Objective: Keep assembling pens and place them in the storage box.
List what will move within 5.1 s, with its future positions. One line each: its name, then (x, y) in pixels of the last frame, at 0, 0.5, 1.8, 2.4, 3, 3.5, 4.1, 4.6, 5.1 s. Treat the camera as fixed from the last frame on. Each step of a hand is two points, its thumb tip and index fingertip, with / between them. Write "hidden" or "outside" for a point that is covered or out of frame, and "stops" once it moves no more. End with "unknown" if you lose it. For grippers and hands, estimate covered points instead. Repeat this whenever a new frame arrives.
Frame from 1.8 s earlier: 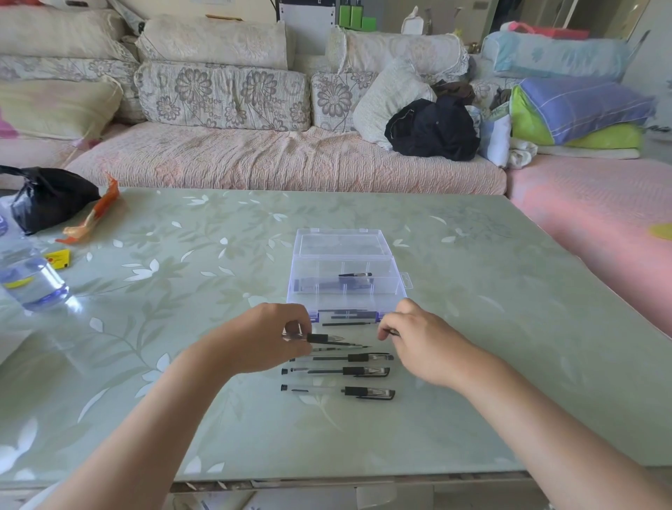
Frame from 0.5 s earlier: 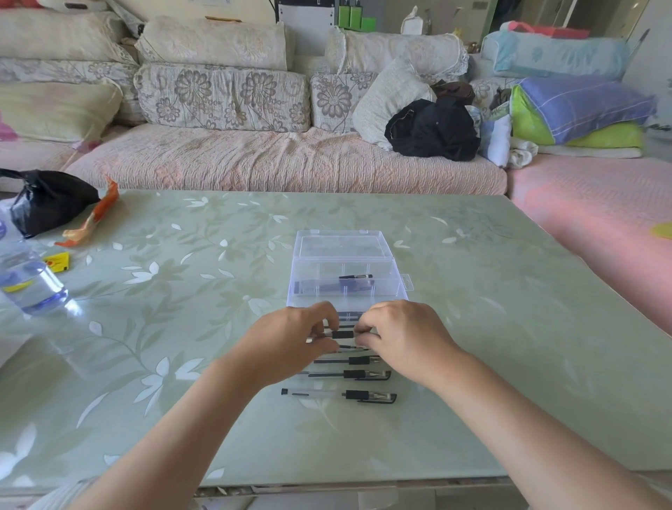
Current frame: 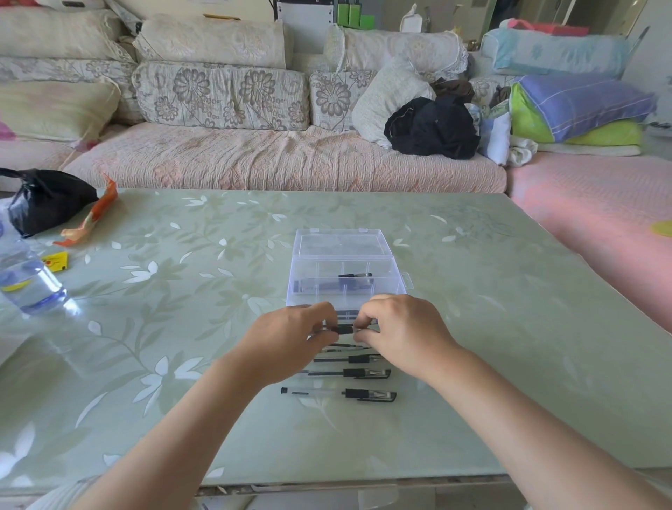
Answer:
clear gel pen with black grip: (336, 329) (335, 333) (308, 326) (316, 335) (302, 302) (302, 298) (301, 299) (297, 288) (299, 314)
thin black ink refill: hidden hidden hidden hidden (341, 306) (341, 306) (342, 296) (341, 277) (343, 313)
left hand: (334, 329)/(329, 329) (324, 319)/(320, 340) (312, 322)/(315, 319) (315, 333)/(319, 330) (304, 301)/(307, 303) (303, 295)/(305, 297) (301, 297)/(304, 299) (307, 286)/(305, 293) (302, 313)/(324, 313)
right hand: (353, 329)/(357, 325) (354, 328)/(359, 327) (367, 316)/(366, 320) (394, 338)/(397, 339) (366, 303)/(360, 300) (363, 302)/(360, 304) (371, 302)/(368, 305) (358, 281)/(358, 281) (364, 307)/(354, 309)

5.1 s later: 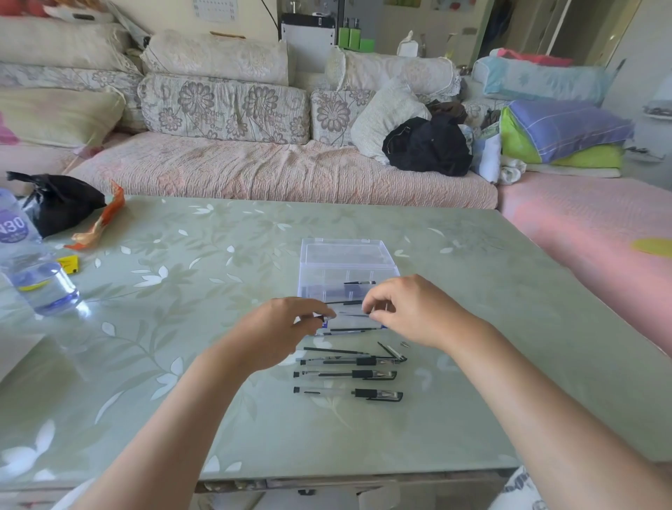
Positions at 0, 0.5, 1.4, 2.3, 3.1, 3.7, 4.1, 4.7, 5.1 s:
clear gel pen with black grip: (313, 317) (318, 317) (318, 322) (332, 330) (343, 334) (340, 334) (338, 333) (338, 335) (337, 327)
thin black ink refill: (359, 314) (362, 320) (365, 320) (373, 325) (373, 330) hidden hidden hidden hidden
small silver pen tip: (404, 344) (404, 344) (404, 344) (404, 344) (404, 344) (402, 343) (398, 342) (386, 334) (373, 323)
left hand: (317, 315)/(337, 316) (317, 315)/(337, 322) (327, 324)/(346, 321) (339, 333)/(360, 328) (346, 337)/(361, 336) (343, 334)/(361, 336) (342, 333)/(358, 334) (342, 335)/(357, 336) (342, 327)/(357, 327)
right hand: (374, 311)/(364, 313) (381, 317)/(371, 321) (382, 321)/(373, 324) (369, 332)/(367, 329) (421, 330)/(406, 328) (402, 343)/(400, 343) (403, 341)/(396, 335) (393, 335)/(386, 335) (376, 323)/(372, 318)

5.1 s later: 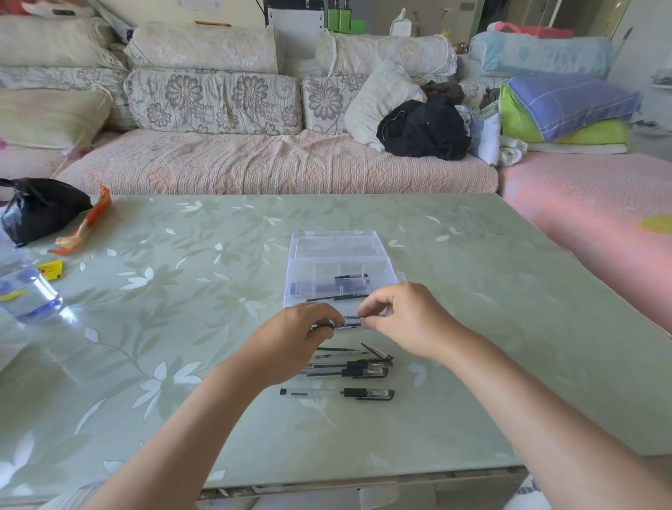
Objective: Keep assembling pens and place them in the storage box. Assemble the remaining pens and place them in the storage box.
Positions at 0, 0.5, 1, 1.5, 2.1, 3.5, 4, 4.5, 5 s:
clear gel pen with black grip: (322, 325) (324, 324) (324, 324) (323, 325) (322, 324) (324, 323) (331, 324) (332, 323) (340, 263)
clear pen cap with black clip: (377, 352) (377, 352) (377, 352) (377, 352) (377, 352) (370, 320) (362, 322) (362, 322) (368, 262)
small silver pen tip: (361, 319) (345, 322) (342, 322) (343, 325) (345, 325) hidden hidden hidden hidden
left hand: (328, 325)/(344, 324) (332, 326)/(345, 318) (331, 328)/(339, 333) (335, 331)/(335, 329) (336, 328)/(334, 327) (324, 320)/(331, 319) (326, 325)/(331, 334) (331, 320)/(339, 320) (302, 288)/(307, 270)
right hand: (364, 319)/(359, 314) (350, 323)/(348, 321) (339, 322)/(345, 326) (343, 317)/(355, 333) (344, 329)/(350, 325) (364, 323)/(365, 317) (352, 323)/(351, 323) (352, 322)/(348, 330) (369, 261)/(359, 258)

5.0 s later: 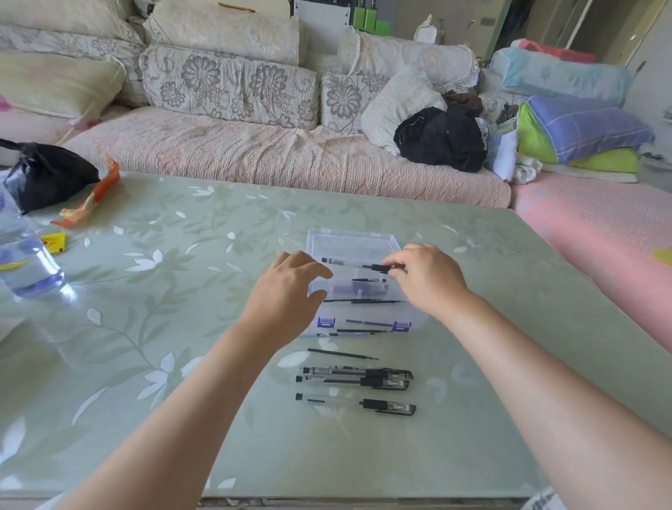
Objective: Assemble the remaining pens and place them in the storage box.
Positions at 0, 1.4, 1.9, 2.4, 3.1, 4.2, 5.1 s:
clear gel pen with black grip: (362, 265) (343, 275) stops
clear gel pen with black grip: (356, 372) (356, 372) (360, 352) (355, 335) (349, 333) (354, 341) (355, 340)
clear pen cap with black clip: (395, 267) (375, 276) stops
clear pen cap with black clip: (400, 374) (400, 374) (397, 351) (382, 338) (378, 335) hidden hidden
left hand: (324, 287)/(330, 269) (349, 356)/(354, 354) (347, 356)/(356, 353) (357, 337)/(361, 337) (341, 331)/(346, 335) (353, 346)/(354, 344) (349, 333)/(343, 347)
right hand: (393, 266)/(382, 261) (388, 356)/(377, 354) (395, 342)/(390, 346) (376, 335)/(378, 345) (368, 334)/(370, 328) (379, 336)/(376, 344) (377, 336)/(371, 341)

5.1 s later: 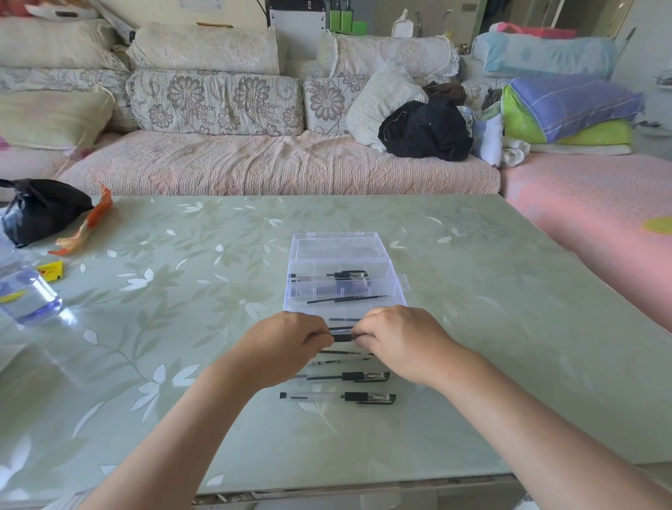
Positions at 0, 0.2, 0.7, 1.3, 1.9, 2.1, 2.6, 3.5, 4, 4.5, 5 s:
clear gel pen with black grip: (335, 338) (334, 340) (333, 337) (317, 334) (292, 309) (318, 335) (313, 337) (282, 294) (284, 297) (282, 294) (294, 304)
thin black ink refill: hidden hidden hidden (349, 333) (345, 332) (347, 329) (333, 336) stops
left hand: (327, 332)/(323, 346) (335, 345)/(334, 336) (330, 335)/(330, 341) (318, 336)/(324, 338) (293, 315)/(291, 310) (322, 330)/(326, 325) (310, 330)/(312, 325) (283, 292)/(281, 301) (285, 294)/(286, 302) (280, 293)/(291, 290) (296, 301)/(313, 300)
right hand: (355, 332)/(351, 337) (356, 338)/(357, 332) (350, 333)/(353, 333) (360, 331)/(359, 331) (382, 321)/(380, 331) (380, 321)/(376, 329) (383, 336)/(378, 333) (346, 286)/(331, 286) (351, 299)/(341, 302) (345, 285)/(336, 288) (365, 297)/(350, 297)

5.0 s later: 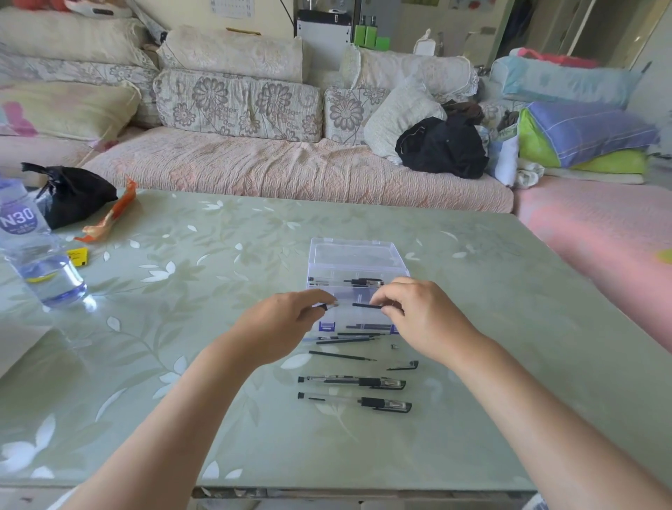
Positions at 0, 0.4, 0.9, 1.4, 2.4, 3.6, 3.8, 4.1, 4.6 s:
clear gel pen with black grip: (318, 306) (319, 308) (325, 321) (325, 325) (338, 338) stops
thin black ink refill: (368, 306) (368, 309) (360, 320) (358, 325) (362, 338) hidden hidden hidden hidden
small silver pen tip: (394, 347) (394, 347) (394, 347) (394, 346) (395, 345) (360, 337) stops
left hand: (320, 304)/(336, 304) (319, 309)/(342, 308) (328, 321)/(354, 317) (330, 327)/(353, 321) (340, 339)/(361, 338) (344, 341)/(360, 337) (344, 342)/(351, 342) stops
right hand: (386, 305)/(371, 304) (391, 307)/(375, 306) (377, 318)/(362, 316) (369, 326)/(370, 328) (400, 341)/(390, 336) (362, 341)/(361, 338) (362, 344)/(360, 340) (354, 338)/(362, 343) (355, 332)/(372, 348)

